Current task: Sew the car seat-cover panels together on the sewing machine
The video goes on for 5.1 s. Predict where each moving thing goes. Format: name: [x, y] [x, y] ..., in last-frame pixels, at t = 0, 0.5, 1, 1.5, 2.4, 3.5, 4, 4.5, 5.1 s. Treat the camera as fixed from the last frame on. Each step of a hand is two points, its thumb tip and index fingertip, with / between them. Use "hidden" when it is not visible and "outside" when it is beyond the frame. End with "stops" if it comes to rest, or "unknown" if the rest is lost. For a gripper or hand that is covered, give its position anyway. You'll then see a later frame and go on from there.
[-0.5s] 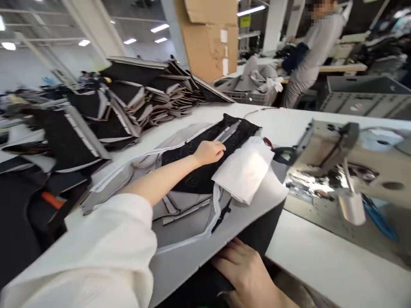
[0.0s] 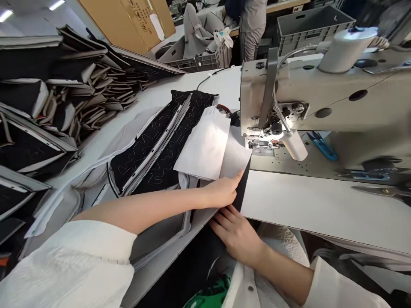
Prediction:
grey and black quilted seat cover: [164, 175] [176, 165] [183, 162] [186, 155] [180, 172] [181, 163] [180, 162] [181, 160] [185, 154]
plain black fabric panel: [196, 257] [210, 249] [207, 242] [212, 232] hidden hidden hidden [191, 256] [199, 240]
left hand: [234, 191]/[243, 171] [242, 181]/[245, 164] [247, 173]/[248, 153] [247, 163]/[250, 151] [245, 188]/[249, 169] [229, 195]/[241, 171] [238, 191]/[244, 168] [240, 179]/[247, 160] [236, 176]/[243, 159]
right hand: [220, 232]/[210, 222] [229, 232]/[218, 222] [220, 229]/[214, 228] [225, 214]/[219, 210] unknown

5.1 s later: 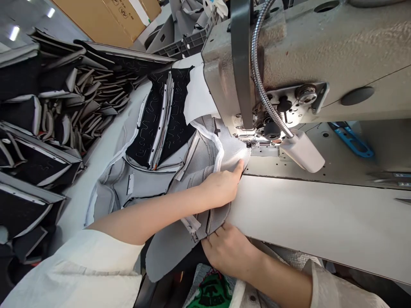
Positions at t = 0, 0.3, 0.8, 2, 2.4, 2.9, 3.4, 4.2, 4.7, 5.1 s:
grey and black quilted seat cover: [167, 167] [166, 165] [167, 164] [168, 151] [171, 149] [171, 143] [176, 144] [173, 144] [174, 151] [169, 146]
plain black fabric panel: [189, 265] [189, 264] [202, 256] [230, 220] [233, 220] [230, 216] [218, 217] [220, 227] [220, 225] [214, 219]
left hand: [231, 186]/[240, 162] [235, 180]/[243, 157] [225, 195]/[240, 169] [233, 168]/[244, 149] [234, 167]/[242, 168] [240, 175]/[245, 166] [215, 167]/[227, 148] [220, 165]/[226, 162] [231, 173]/[242, 163] [228, 175]/[242, 160]
right hand: [210, 244]/[211, 248] [213, 246]/[208, 237] [234, 239]/[221, 227] [261, 201]/[244, 195] [258, 208]/[240, 199] [263, 213]/[239, 204] [243, 222]/[219, 216] [236, 220]/[215, 208] [232, 218]/[215, 208] [242, 234]/[216, 222]

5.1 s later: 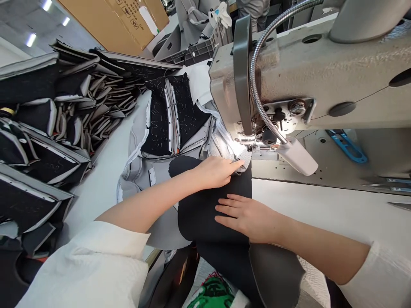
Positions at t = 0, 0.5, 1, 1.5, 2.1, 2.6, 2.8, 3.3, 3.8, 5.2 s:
grey and black quilted seat cover: [175, 147] [175, 148] [175, 145] [175, 145] [178, 144] [176, 145] [177, 143] [175, 144] [176, 140] [181, 132]
plain black fabric panel: [215, 218] [216, 216] [217, 220] [217, 221] [220, 220] [216, 217] [215, 213] [219, 205] [219, 206] [214, 209]
left hand: [229, 176]/[242, 163] [232, 164]/[245, 152] [244, 168]/[248, 152] [238, 166]/[246, 150] [224, 170]/[241, 157] [235, 164]/[247, 155] [238, 162]/[246, 150] [242, 163]/[249, 155] [241, 164]/[245, 154] [236, 182]/[245, 156]
right hand: [241, 233]/[217, 221] [236, 206]/[218, 193] [234, 210]/[215, 201] [233, 209]/[215, 201] [238, 227]/[215, 208] [234, 207]/[216, 194] [236, 202]/[217, 186] [263, 169]/[252, 165] [258, 163]/[249, 154] [240, 225]/[220, 211]

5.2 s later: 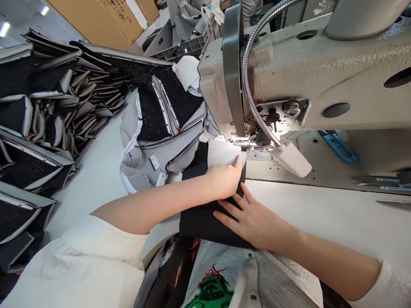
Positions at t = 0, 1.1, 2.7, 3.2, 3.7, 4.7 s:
grey and black quilted seat cover: [172, 133] [171, 113] hidden hidden hidden [161, 109]
plain black fabric panel: [209, 212] [211, 211] [178, 178] [166, 174] [196, 197] [220, 220]
left hand: [230, 184]/[240, 157] [236, 161]/[239, 161] unknown
right hand: [236, 228]/[215, 214] [242, 183]/[229, 173] [246, 155]/[240, 155] [246, 157]/[240, 155] [241, 160]/[240, 162] [249, 169]/[241, 166]

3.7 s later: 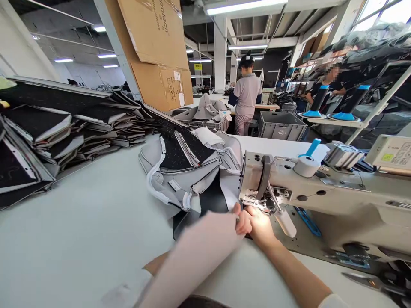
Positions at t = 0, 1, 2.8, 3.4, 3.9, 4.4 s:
grey and black quilted seat cover: hidden [198, 164] hidden hidden [137, 219] [160, 200]
plain black fabric panel: [196, 252] [221, 285] [211, 245] [205, 258] [218, 283] [216, 266]
right hand: [245, 218]/[243, 220] [252, 227]/[243, 224] [211, 219]/[208, 199] [212, 204]/[216, 201] [229, 286]/[213, 273] [239, 278]/[222, 252]

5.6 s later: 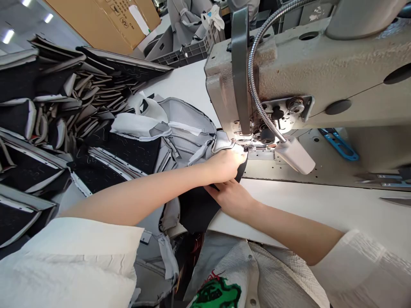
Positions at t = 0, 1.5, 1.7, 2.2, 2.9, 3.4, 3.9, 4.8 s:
grey and black quilted seat cover: [141, 167] [113, 188] [121, 184] [131, 190] [129, 187] [111, 188] [124, 186] [152, 185]
plain black fabric panel: [202, 204] [210, 206] [206, 219] [214, 215] [213, 214] [213, 214] [215, 205] [220, 204]
left hand: [227, 165]/[243, 159] [194, 183]/[215, 168] [213, 203]/[228, 185] [225, 209]/[235, 204] [222, 197]/[239, 179] [218, 205]/[237, 184] [216, 188]/[233, 173] [221, 188]/[236, 174]
right hand: [216, 194]/[203, 184] [220, 209]/[203, 197] [218, 228]/[202, 216] [211, 164]/[221, 171] [241, 197]/[242, 200] [207, 154]/[209, 163] [230, 213]/[227, 204] [226, 216]/[222, 206]

